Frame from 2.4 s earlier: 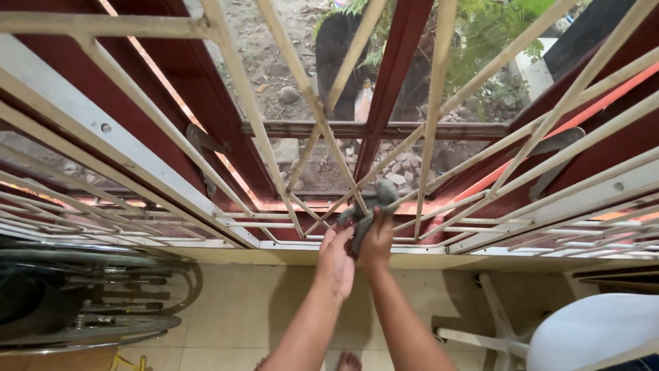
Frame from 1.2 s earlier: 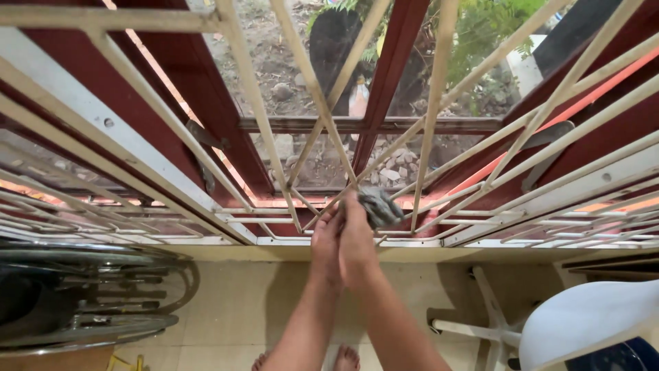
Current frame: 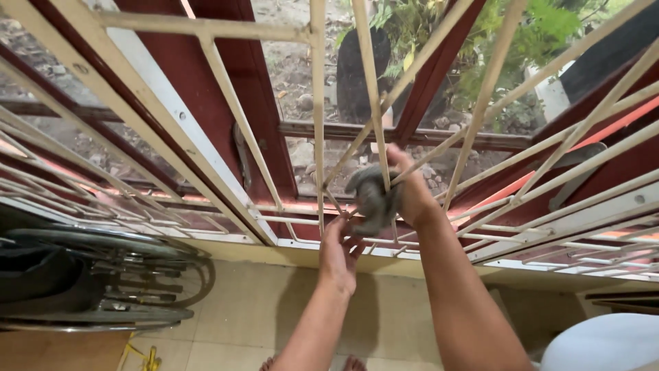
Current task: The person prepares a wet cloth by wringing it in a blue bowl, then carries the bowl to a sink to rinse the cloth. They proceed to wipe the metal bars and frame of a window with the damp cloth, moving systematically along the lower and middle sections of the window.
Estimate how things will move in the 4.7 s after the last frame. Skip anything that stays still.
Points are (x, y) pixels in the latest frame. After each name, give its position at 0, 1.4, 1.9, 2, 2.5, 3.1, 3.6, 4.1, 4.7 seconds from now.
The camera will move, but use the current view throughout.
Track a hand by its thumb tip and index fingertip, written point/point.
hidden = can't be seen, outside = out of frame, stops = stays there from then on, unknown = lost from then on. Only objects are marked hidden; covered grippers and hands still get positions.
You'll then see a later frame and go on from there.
gray cloth: (373, 199) (373, 195) (360, 202) (362, 195) (374, 195) (399, 183) (428, 150) (403, 227) (316, 176)
left hand: (344, 216)/(345, 215) (304, 226)/(311, 218) (308, 222)/(315, 213) (309, 224)/(315, 215) (300, 213)/(310, 208) (306, 212)/(316, 204) (295, 216)/(306, 211) (299, 215)/(310, 208) (284, 210)/(294, 200)
right hand: (384, 149)/(369, 158) (384, 191)/(381, 195) (362, 189)/(363, 189) (369, 183)/(363, 182) (377, 189)/(376, 183) (400, 186)/(391, 199) (454, 135)/(441, 159) (387, 243)/(389, 226) (308, 169)/(317, 181)

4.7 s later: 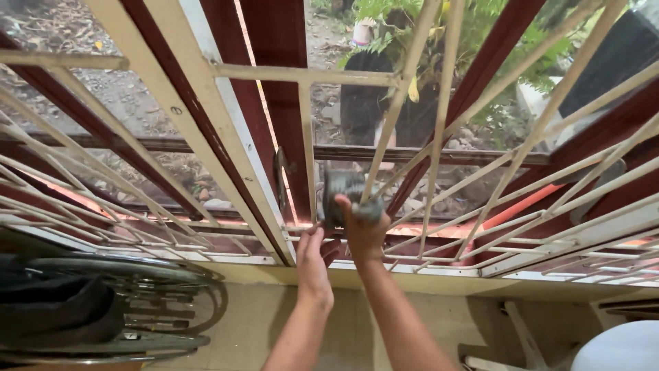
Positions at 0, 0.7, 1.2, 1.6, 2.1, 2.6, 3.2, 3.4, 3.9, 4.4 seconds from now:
gray cloth: (348, 197) (375, 218) (369, 222) (375, 219) (372, 181) (362, 222) (339, 226) (348, 231) (334, 235) (340, 231)
left hand: (319, 230)/(326, 220) (321, 236)/(328, 230) (334, 218)/(344, 210) (341, 206)/(346, 196) (332, 213)/(338, 206) (315, 241)/(317, 232) (295, 246)/(297, 237) (295, 244)/(297, 235) (291, 245)/(296, 236) (265, 253)/(270, 245)
right hand: (341, 191)/(349, 201) (338, 232)/(358, 219) (346, 225)/(344, 221) (343, 213)/(345, 217) (423, 181)/(372, 164) (353, 227)/(358, 228) (316, 263)/(327, 240) (309, 242)/(324, 240) (314, 261)/(322, 231) (371, 232)/(355, 222)

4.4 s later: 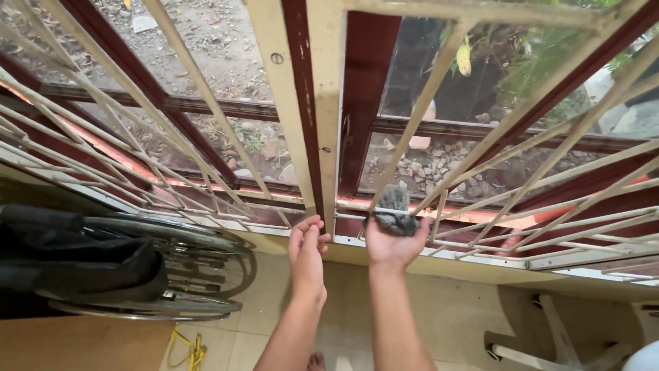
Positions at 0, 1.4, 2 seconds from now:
gray cloth: (393, 211) (350, 231) (356, 193)
right hand: (429, 215)/(411, 203) (330, 252)/(332, 231) (330, 223)/(345, 215)

